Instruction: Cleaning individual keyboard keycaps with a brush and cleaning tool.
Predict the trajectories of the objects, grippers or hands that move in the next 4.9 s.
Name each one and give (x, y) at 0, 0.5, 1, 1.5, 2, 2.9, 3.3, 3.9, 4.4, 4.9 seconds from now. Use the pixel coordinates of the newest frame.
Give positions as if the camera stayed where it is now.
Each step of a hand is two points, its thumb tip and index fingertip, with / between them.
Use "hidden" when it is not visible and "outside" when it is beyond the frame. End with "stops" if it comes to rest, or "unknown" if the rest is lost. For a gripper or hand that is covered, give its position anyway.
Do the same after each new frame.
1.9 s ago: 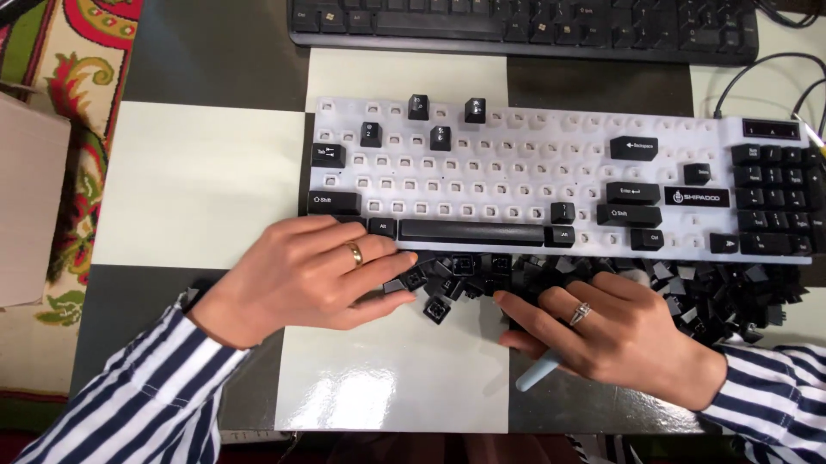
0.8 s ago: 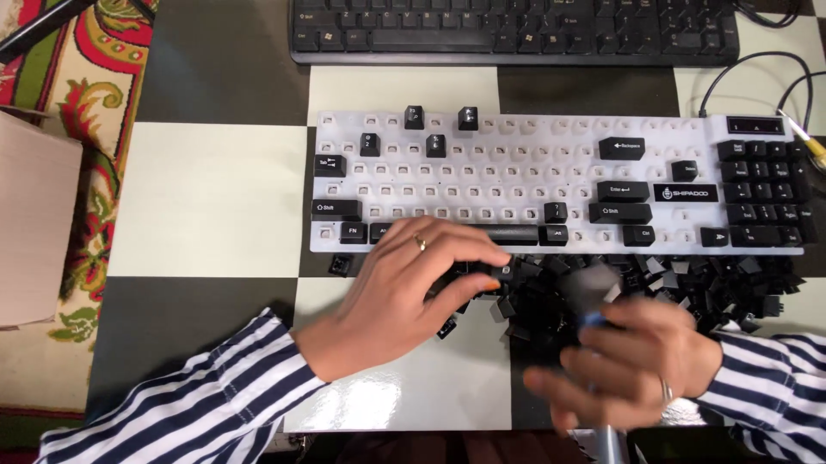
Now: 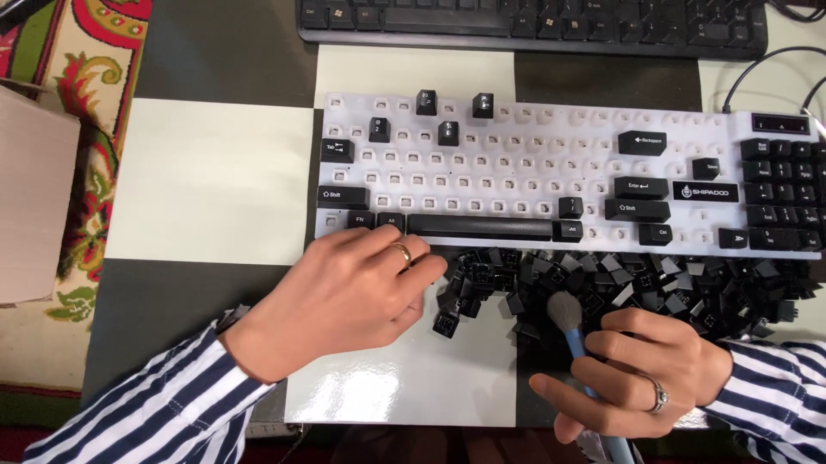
blue-handled makeup brush: (589, 380) (583, 382) (574, 347) (586, 352) (577, 347) (567, 352) (566, 357) (541, 414) (542, 371) (576, 372)
left hand: (404, 282)/(417, 269) (445, 281)/(455, 252) (503, 324)/(520, 249) (506, 322)/(524, 260) (463, 289)/(498, 263) (403, 276)/(401, 256) (427, 290)/(423, 253) (440, 297)/(451, 250) (449, 362)/(426, 298) (486, 301)/(476, 272)
right hand: (546, 425)/(541, 376) (545, 415)/(546, 378) (551, 357)/(537, 357) (562, 357)/(559, 364) (556, 355)/(541, 355) (549, 360)/(536, 357) (549, 362)/(537, 360) (542, 430)/(518, 423) (544, 383)/(512, 363) (569, 376)/(543, 370)

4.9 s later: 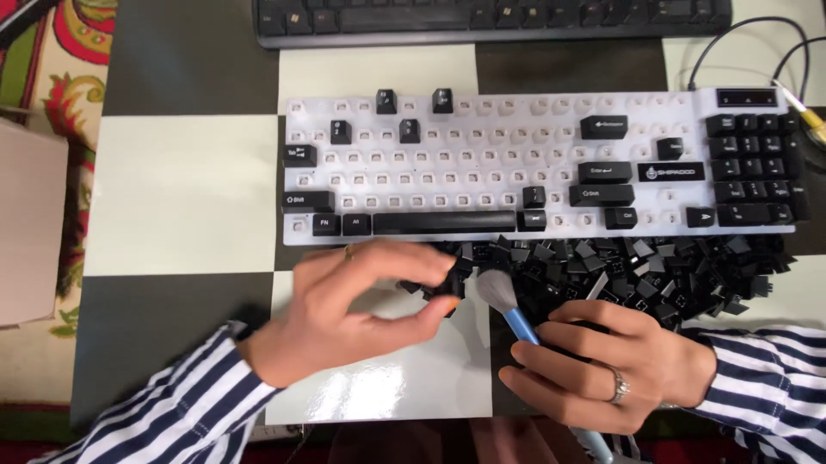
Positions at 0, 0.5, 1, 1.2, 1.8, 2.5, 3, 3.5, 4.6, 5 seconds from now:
blue-handled makeup brush: (545, 363) (564, 348) (556, 357) (556, 358) (553, 353) (539, 356) (544, 363) (538, 378) (538, 357) (542, 351)
black J keycap: (450, 284) (461, 260) (469, 273) (463, 275) (463, 281) (465, 270) (470, 273) (474, 280) (476, 272) (474, 266)
left hand: (447, 299)/(434, 270) (456, 271)/(447, 245) (466, 290)/(475, 253) (464, 289)/(477, 254) (470, 297)/(460, 272) (454, 288)/(464, 255) (456, 290)/(470, 260) (460, 292)/(471, 262) (463, 293)/(479, 234) (460, 283)/(477, 234)
right hand: (540, 367)/(511, 363) (548, 351)/(532, 355) (543, 362)/(526, 366) (539, 361)/(525, 365) (544, 359)/(522, 359) (551, 380)/(544, 369) (550, 377)/(535, 381) (544, 384)/(530, 395) (541, 402)/(535, 388) (540, 396)/(535, 386)

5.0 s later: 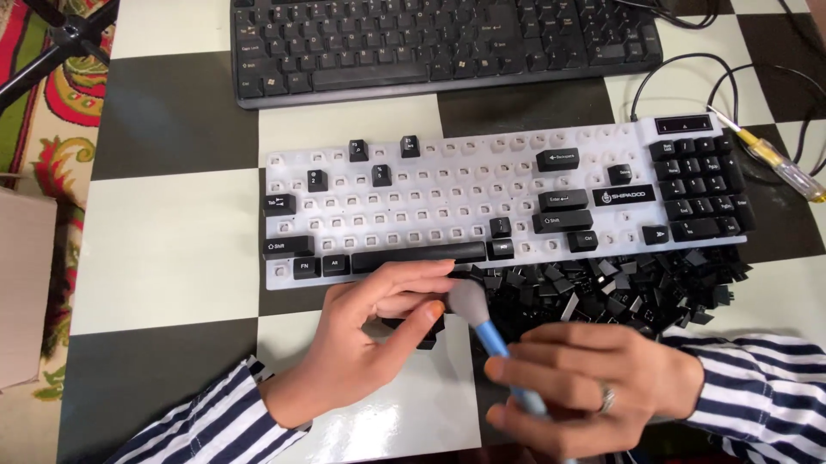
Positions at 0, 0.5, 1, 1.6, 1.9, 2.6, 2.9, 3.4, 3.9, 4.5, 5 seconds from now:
blue-handled makeup brush: (511, 371) (501, 389) (502, 390) (508, 378) (508, 379) (505, 381) (497, 387) (509, 379) (514, 374) (509, 379) (593, 385)
left hand: (434, 312)/(446, 265) (431, 305)/(441, 262) (435, 312)/(442, 266) (438, 318)/(445, 285) (436, 315)/(442, 285) (434, 308)/(440, 281) (434, 309)/(441, 282) (435, 313)/(441, 286) (435, 314)/(442, 289) (437, 314)/(441, 288) (434, 308)/(436, 281)
right hand: (514, 416)/(503, 405) (508, 417)/(491, 413) (502, 421)/(488, 417) (489, 424)/(493, 413) (492, 424)/(494, 416) (501, 428)/(491, 411) (497, 429)/(482, 410) (513, 424)/(498, 410) (509, 407)/(501, 403) (491, 438)/(498, 413) (539, 378)/(536, 397)

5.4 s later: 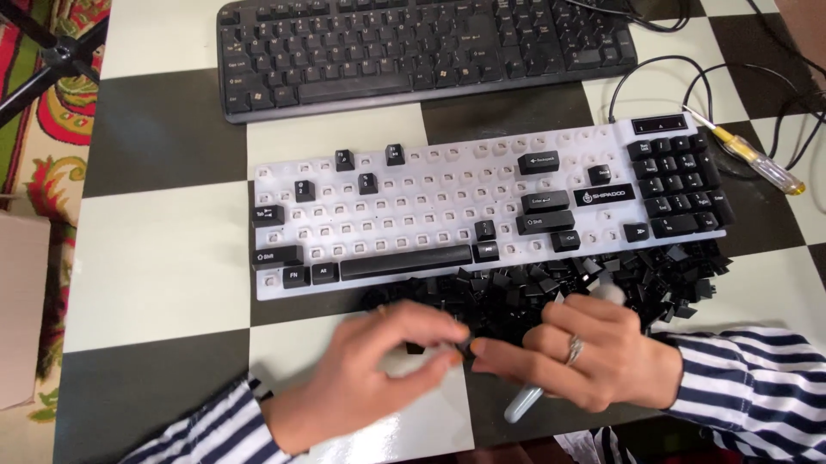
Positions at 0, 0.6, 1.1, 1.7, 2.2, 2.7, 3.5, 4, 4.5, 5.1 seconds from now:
blue-handled makeup brush: (563, 357) (568, 315) (567, 312) (558, 321) (555, 368) (547, 430) (503, 432) (510, 417) (501, 430) (557, 378)
black J keycap: (463, 344) hidden hidden hidden hidden hidden hidden (446, 352) (448, 351) (426, 334)
left hand: (449, 359)/(452, 331) (442, 354)/(432, 295) (426, 380)/(415, 272) (444, 363)/(440, 315) (436, 377)/(460, 361) (441, 382)/(448, 359) (439, 389)/(443, 360) (434, 372)/(437, 352) (431, 366)/(438, 350) (419, 341)/(423, 322)
right hand: (501, 358)/(484, 339) (505, 325)/(489, 289) (499, 325)/(492, 287) (491, 335)/(483, 301) (500, 360)/(485, 348) (551, 430)/(557, 431) (500, 423)/(494, 426) (489, 430)/(474, 443) (488, 434)/(479, 440) (510, 388)/(511, 375)

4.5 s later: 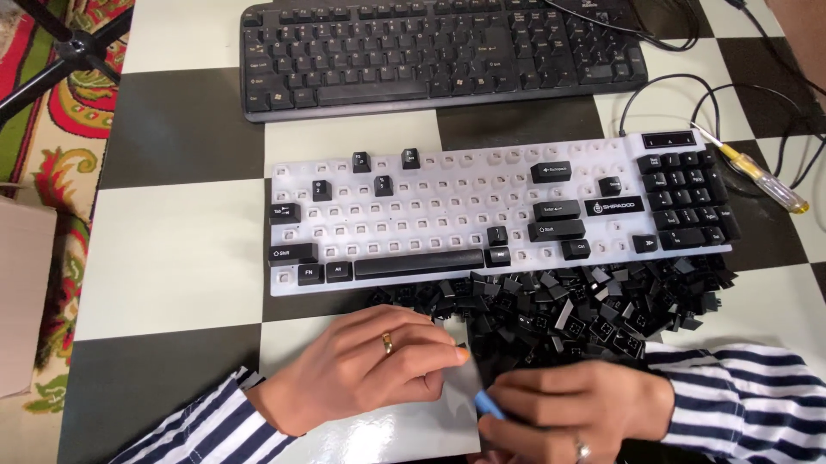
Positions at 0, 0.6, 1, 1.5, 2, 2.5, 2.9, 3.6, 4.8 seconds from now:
blue-handled makeup brush: (510, 428) (567, 378) (576, 354) (532, 241) (513, 226) stops
black J keycap: (461, 347) (439, 329) (432, 294) (444, 233) (446, 219) stops
left hand: (442, 362)/(453, 344) (432, 337)/(438, 317) (425, 311)/(417, 291) (437, 256)/(433, 211) (435, 248)/(435, 201) (436, 250)/(441, 213) (432, 247)/(440, 218) (431, 246)/(440, 217) (433, 250)/(440, 228)
right hand: (497, 431)/(488, 436) (520, 386)/(522, 373) (516, 350)/(504, 331) (469, 259)/(452, 213) (475, 249)/(461, 209) (476, 244)/(460, 208) (484, 241)/(458, 207) (485, 233)/(464, 208) (469, 238)/(459, 207)

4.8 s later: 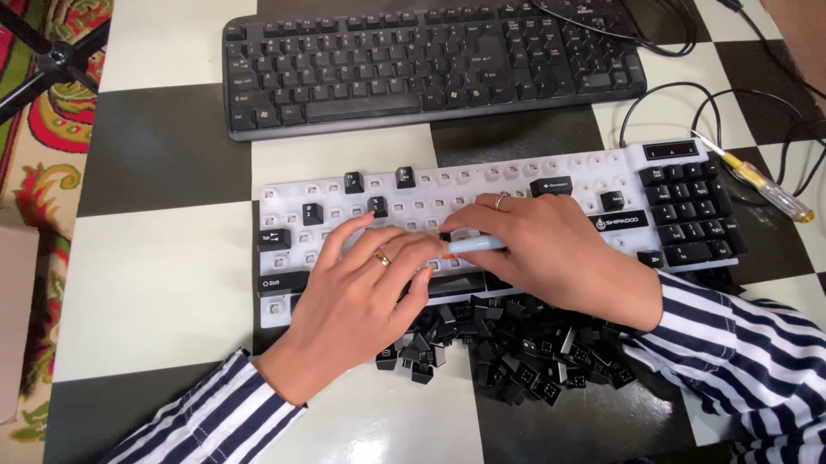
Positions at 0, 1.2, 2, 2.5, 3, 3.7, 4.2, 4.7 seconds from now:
blue-handled makeup brush: (508, 240) (511, 239) (592, 299) (581, 321) (579, 336) (577, 328) stops
black J keycap: (445, 237) (449, 230) (526, 283) (516, 308) (511, 317) hidden hidden hidden
left hand: (426, 274)/(433, 250) (437, 277)/(443, 230) (467, 355)/(477, 330) (457, 321)/(481, 305) (455, 332)/(481, 311) (467, 343)/(493, 309) (457, 341)/(490, 308) (470, 357)/(475, 299)
right hand: (463, 258)/(452, 225) (476, 261)/(461, 219) (531, 307)/(530, 266) (523, 330)/(521, 292) (523, 339)/(520, 304) (521, 333)/(516, 300) stops

